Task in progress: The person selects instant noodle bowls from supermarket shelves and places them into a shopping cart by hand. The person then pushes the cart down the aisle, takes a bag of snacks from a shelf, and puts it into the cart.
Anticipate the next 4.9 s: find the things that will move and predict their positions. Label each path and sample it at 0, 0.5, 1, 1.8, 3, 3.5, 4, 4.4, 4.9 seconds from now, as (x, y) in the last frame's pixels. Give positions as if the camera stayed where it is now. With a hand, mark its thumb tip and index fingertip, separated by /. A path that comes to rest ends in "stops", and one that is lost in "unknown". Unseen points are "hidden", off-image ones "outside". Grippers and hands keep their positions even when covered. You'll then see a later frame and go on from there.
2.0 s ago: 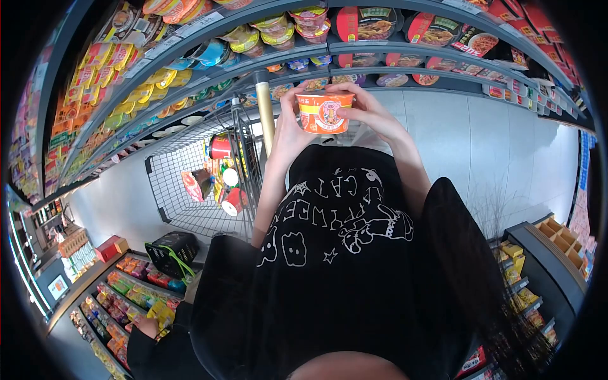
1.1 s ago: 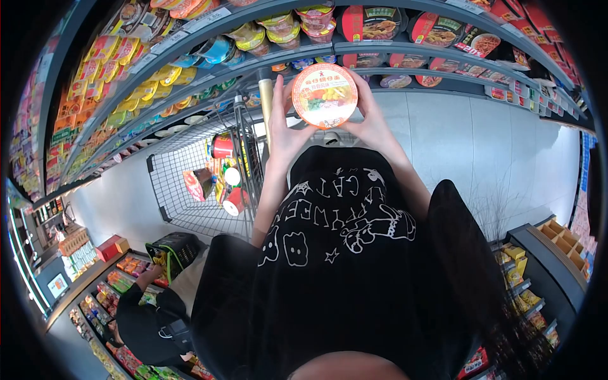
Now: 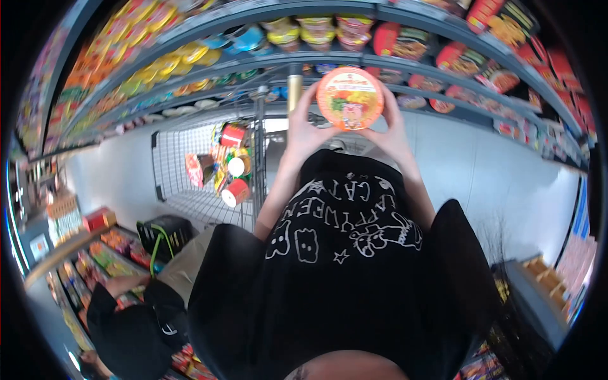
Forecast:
orange instant noodle bowl: (350, 99) (213, 142) hidden hidden hidden hidden hidden hidden hidden
wire shopping cart with gold handle: (213, 169) (213, 169) (213, 169) (213, 169) (185, 168) (170, 169) (153, 162) (144, 159) (132, 157)
left hand: (347, 126)/(321, 84) (206, 146)/(197, 142) (245, 178)/(241, 181) (245, 125)/(231, 115) (230, 147)/(213, 135) (201, 144)/(188, 135) (183, 141)/(172, 134) (171, 140)/(163, 134) (157, 132)/(148, 126)
right hand: (353, 130)/(374, 80) (297, 167)/(278, 144) (294, 166)/(276, 145) (292, 167)/(274, 145) (237, 162)/(229, 140) (204, 158)/(194, 139) (192, 152)/(176, 137) (182, 139)/(164, 136) (165, 121)/(152, 123)

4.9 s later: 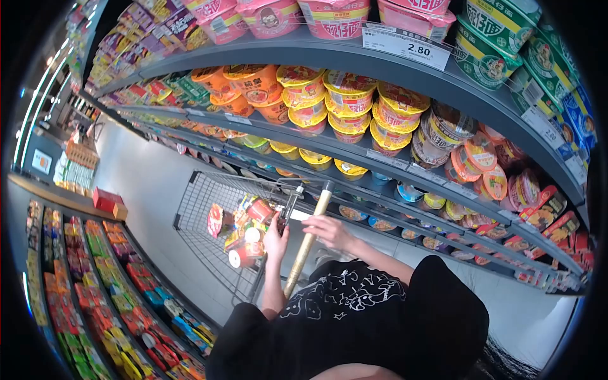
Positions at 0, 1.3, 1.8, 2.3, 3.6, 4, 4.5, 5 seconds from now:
yellow and red instant noodle bowl: (402, 106) (401, 102) (380, 120) (306, 222) (295, 232) stops
left hand: (287, 227)/(278, 213) (282, 225)/(273, 210) (281, 223)/(273, 211) (282, 218)/(279, 202) (298, 251)/(286, 216) (293, 248)/(280, 213) (297, 251)/(284, 213) (298, 250)/(284, 211)
right hand: (319, 234)/(307, 229) (386, 113)/(420, 117) (369, 139)/(391, 125) (316, 227)/(316, 224) (315, 230)/(312, 232) (306, 250)/(310, 214) (310, 246)/(313, 215) (308, 245)/(313, 215)

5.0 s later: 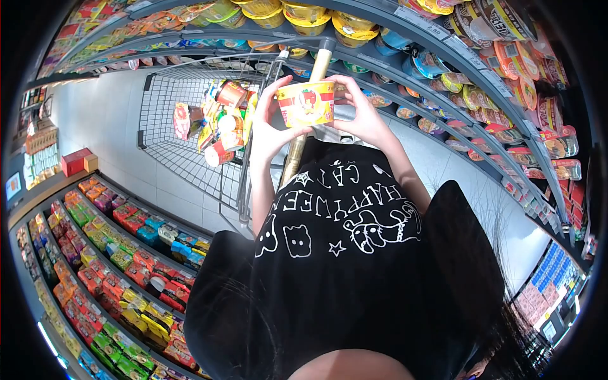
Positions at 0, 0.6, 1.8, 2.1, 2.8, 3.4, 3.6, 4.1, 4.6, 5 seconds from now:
wire shopping cart with gold handle: (205, 125) (205, 125) (204, 124) (200, 118) (201, 129) (197, 137) stops
yellow and red instant noodle bowl: (306, 104) (306, 104) hidden hidden (227, 169) stops
yellow and red instant noodle bowl: outside outside outside outside outside outside (317, 39) (283, 99) (275, 107) (280, 108)
left hand: (315, 131)/(287, 78) (313, 127)/(285, 79) (242, 160)/(239, 153) (242, 157)/(240, 149) (280, 124)/(271, 110) (276, 121)/(271, 106) (269, 118)/(259, 100) (288, 126)/(240, 99) (274, 126)/(234, 99) (278, 126)/(239, 98)
right hand: (325, 123)/(330, 80) (325, 124)/(330, 80) (281, 115)/(280, 108) (281, 116)/(280, 108) unknown

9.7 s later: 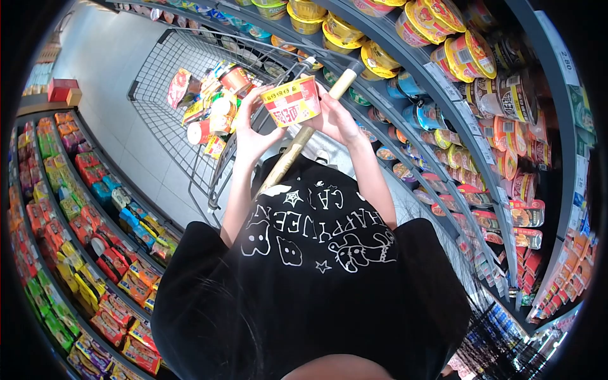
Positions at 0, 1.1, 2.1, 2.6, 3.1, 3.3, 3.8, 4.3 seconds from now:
wire shopping cart with gold handle: (204, 101) (204, 101) (204, 101) (215, 88) (210, 90) (209, 91) (210, 94) (205, 100)
yellow and red instant noodle bowl: (292, 102) (198, 132) hidden hidden hidden hidden hidden hidden
orange instant noodle bowl: (507, 134) (507, 134) (507, 134) (507, 134) (507, 134) (507, 134) (507, 146) (376, 129)
left hand: (285, 124)/(263, 88) (205, 143)/(183, 130) (220, 138)/(208, 132) (271, 105)/(261, 89) (272, 115)/(263, 98) (275, 119)/(267, 103) (280, 102)/(278, 84) (373, 138)/(374, 91)
right hand: (327, 93)/(302, 79) (307, 97)/(291, 89) (313, 97)/(295, 89) (312, 100)/(298, 89) (473, 118)/(471, 108) (521, 161)/(525, 164) (507, 142)/(521, 168) (409, 141)/(385, 121)

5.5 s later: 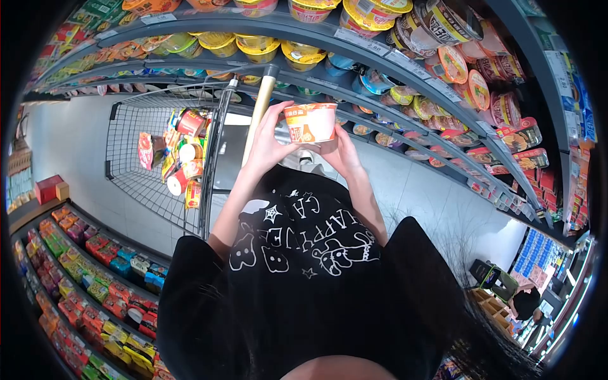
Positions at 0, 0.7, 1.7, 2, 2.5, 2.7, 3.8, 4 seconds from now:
orange instant noodle bowl: (311, 123) (313, 126) (324, 137) (323, 138) (317, 128) (314, 125) (152, 166) (158, 165)
left hand: (304, 140)/(292, 102) (306, 141)/(297, 107) (309, 151)/(305, 117) (304, 155)/(307, 115) (299, 152)/(293, 108) (296, 148)/(289, 105) (157, 165)/(138, 165) (164, 164)/(146, 163)
right hand: (337, 122)/(313, 115) (335, 127)/(320, 116) (341, 144)/(327, 136) (333, 149)/(322, 133) (322, 138)/(304, 126) (317, 134)/(300, 120) (288, 125)/(263, 113) (288, 127)/(264, 115)

